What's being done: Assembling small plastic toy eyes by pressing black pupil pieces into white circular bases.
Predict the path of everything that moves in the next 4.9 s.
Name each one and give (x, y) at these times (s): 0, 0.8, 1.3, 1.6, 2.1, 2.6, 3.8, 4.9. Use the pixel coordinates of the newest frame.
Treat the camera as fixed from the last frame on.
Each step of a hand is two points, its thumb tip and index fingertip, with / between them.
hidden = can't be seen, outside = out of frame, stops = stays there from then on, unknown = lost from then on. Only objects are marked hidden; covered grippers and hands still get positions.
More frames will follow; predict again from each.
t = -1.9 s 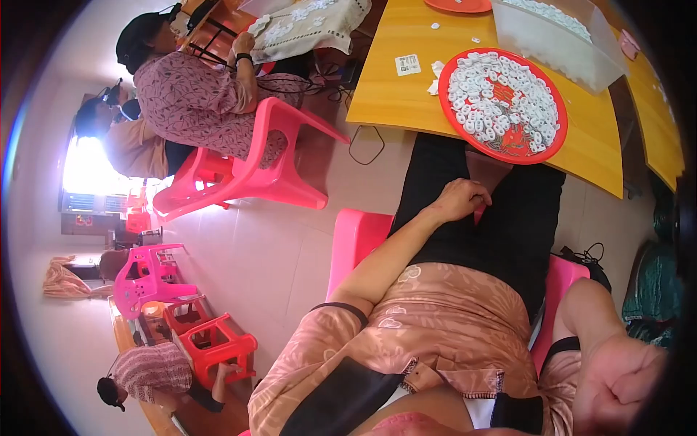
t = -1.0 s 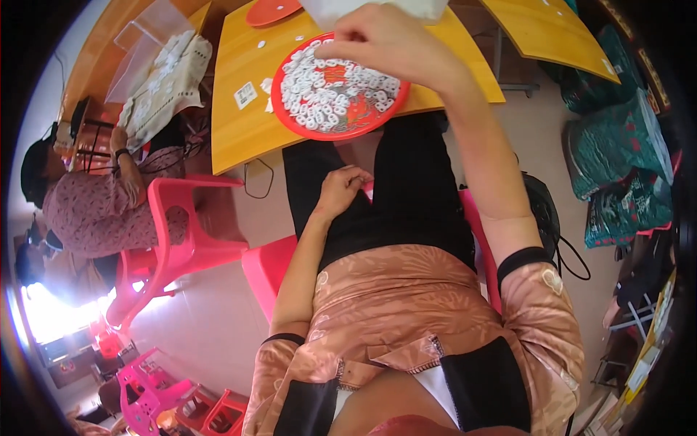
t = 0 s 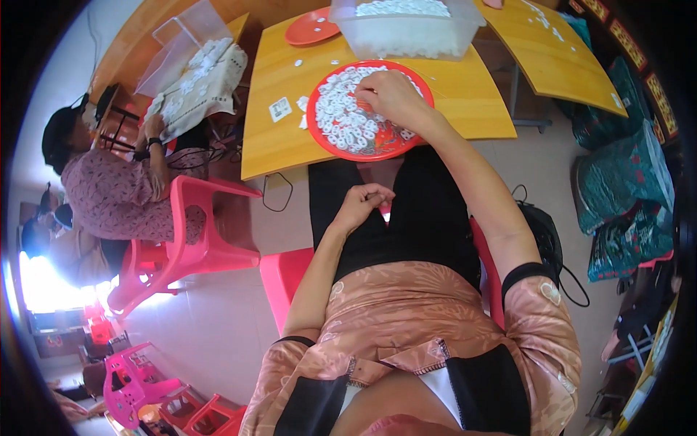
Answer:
white plastic clip half: hidden (311, 160) (295, 154) (307, 154) (313, 153) (318, 155) (279, 161) (289, 153)
small metal spring: hidden hidden hidden hidden hidden hidden (279, 148) (293, 152)
left hand: (387, 206)/(394, 205) (295, 164)/(318, 153) (290, 166)/(295, 151) (299, 168)/(304, 153) (304, 168)/(310, 153) (313, 168)/(316, 155) (274, 179)/(267, 161) (288, 171)/(280, 155)
right hand: (368, 104)/(371, 104) (322, 164)/(317, 158) (364, 113)/(361, 101) (401, 100)/(402, 105) (377, 115)/(378, 114) (382, 106)/(383, 104) (296, 165)/(266, 145) (306, 159)/(285, 131)

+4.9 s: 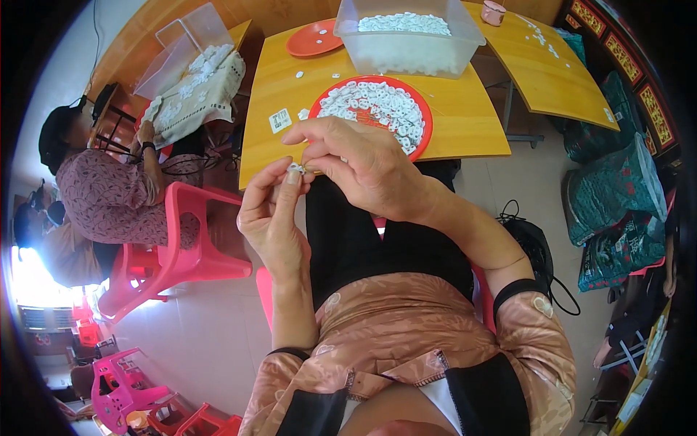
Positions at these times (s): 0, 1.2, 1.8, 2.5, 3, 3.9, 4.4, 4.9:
white plastic clip half: (296, 168) (310, 172) (306, 168) (318, 170) (320, 169) (305, 172) stops
small metal spring: (304, 168) (312, 167) (312, 164) (320, 168) (321, 167) (309, 169) stops
left hand: (295, 185)/(287, 169) (310, 186)/(303, 173) (303, 185)/(298, 172) (314, 184)/(309, 171) (315, 184)/(311, 170) (302, 187)/(298, 173) stops
right hand: (315, 175)/(298, 148) (321, 172)/(317, 156) (326, 170)/(318, 153) (400, 113)/(400, 110) (404, 116)/(403, 114) (332, 166)/(320, 162) (331, 159)/(320, 149) (327, 163)/(318, 153)

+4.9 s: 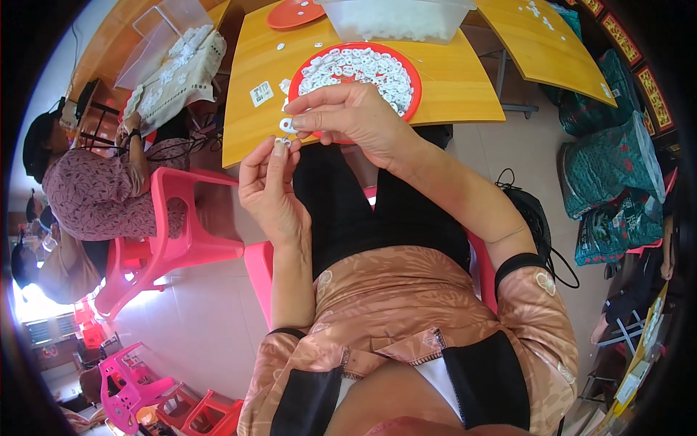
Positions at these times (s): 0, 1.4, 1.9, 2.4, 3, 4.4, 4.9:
white plastic clip half: (283, 142) (280, 140) (289, 158) (285, 164) (279, 160) (290, 154) (285, 161)
white plastic clip half: (288, 125) (278, 130) (287, 145) (282, 155) (276, 151) (288, 147) (284, 158)
left hand: (280, 157)/(271, 149) (278, 157)/(268, 149) (292, 165)/(275, 130) (290, 171)/(285, 143) (271, 174)/(272, 143) (288, 165)/(288, 139) (278, 172)/(285, 151)
right hand: (302, 131)/(293, 121) (296, 136)/(286, 122) (304, 151)/(318, 136) (299, 155)/(318, 144) (292, 159)/(297, 174) (301, 156)/(307, 181) (300, 161)/(303, 197)

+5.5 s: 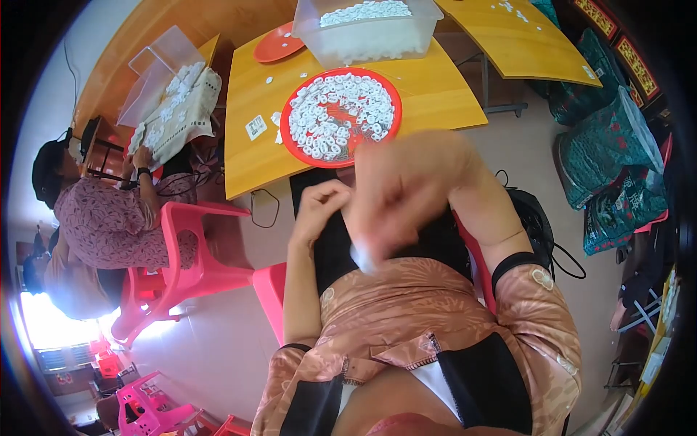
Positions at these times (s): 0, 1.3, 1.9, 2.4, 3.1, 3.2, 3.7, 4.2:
left hand: (348, 201)/(352, 204) (362, 212)/(370, 212) (354, 210)/(362, 211) (353, 209)/(361, 208) (360, 206)/(367, 206) (359, 206)/(367, 205) (356, 203)/(364, 202) (369, 214)/(376, 212)
right hand: (361, 237)/(368, 240) (392, 80)/(395, 83) (390, 80)/(395, 84) (390, 80)/(395, 83) (395, 83)/(400, 85) (395, 83)/(400, 85) (359, 122)/(365, 117) (356, 122)/(358, 118)

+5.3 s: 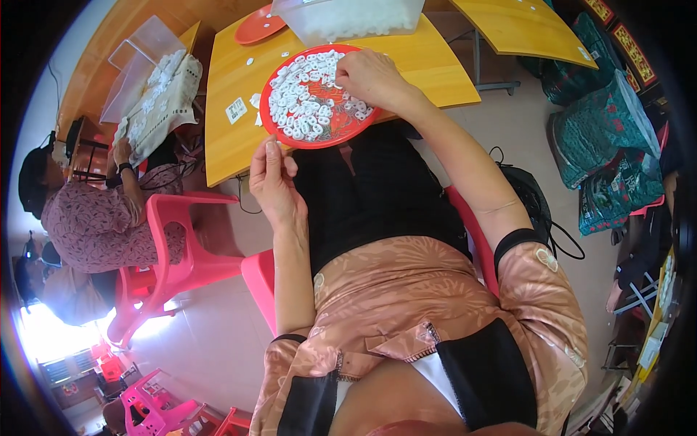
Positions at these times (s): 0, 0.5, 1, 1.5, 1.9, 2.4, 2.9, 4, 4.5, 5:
white plastic clip half: (272, 138) (278, 139) (285, 139) (282, 138) (259, 142) (255, 145) (258, 146) (255, 147) (255, 145) (263, 144)
small metal spring: hidden hidden hidden hidden (265, 129) (259, 141) (263, 143) (256, 146) (256, 142) (266, 143)
left hand: (271, 156)/(276, 148) (271, 156)/(272, 143) (282, 154)/(281, 142) (282, 153)/(279, 141) (259, 158)/(257, 147) (256, 161)/(250, 150) (256, 161)/(252, 152) (256, 160)/(250, 154) (256, 164)/(250, 156) (258, 158)/(254, 151)
right hand: (341, 92)/(346, 90) (350, 80)/(351, 80) (334, 103)/(342, 99) (325, 96)/(331, 94) (282, 135)/(273, 131) (272, 144)/(256, 136) (275, 146)/(254, 138) (267, 144)/(258, 135) (269, 150)/(271, 145) (364, 64)/(365, 62)

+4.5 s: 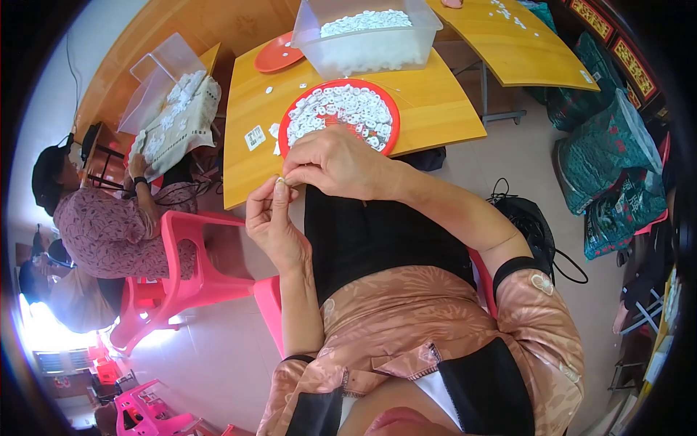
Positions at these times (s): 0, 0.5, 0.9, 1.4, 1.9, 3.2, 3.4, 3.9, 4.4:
white plastic clip half: (281, 180) (288, 179) (286, 177) (273, 180) (257, 188) (269, 175) (270, 178) (277, 181) (277, 190)
small metal spring: (283, 178) (291, 178) (289, 176) (276, 179) (260, 186) (272, 173) (273, 176) hidden hidden
white plastic clip half: hidden hidden hidden (305, 124) (281, 177) (272, 160) (274, 164) (276, 173) (279, 182)
left hand: (282, 197)/(276, 189) (284, 191)/(280, 184) (284, 190)/(279, 183) (271, 194)/(269, 185) (255, 202)/(253, 192) (265, 188)/(263, 181) (266, 191)/(263, 184) (273, 194)/(269, 191) (275, 200)/(269, 186)
right hand: (296, 186)/(298, 181) (379, 104)/(379, 101) (376, 125)/(374, 122) (315, 135)/(317, 131) (295, 183)/(279, 180) (281, 167)/(266, 159) (284, 171)/(269, 163) (289, 180)/(279, 173) (292, 191)/(284, 168)

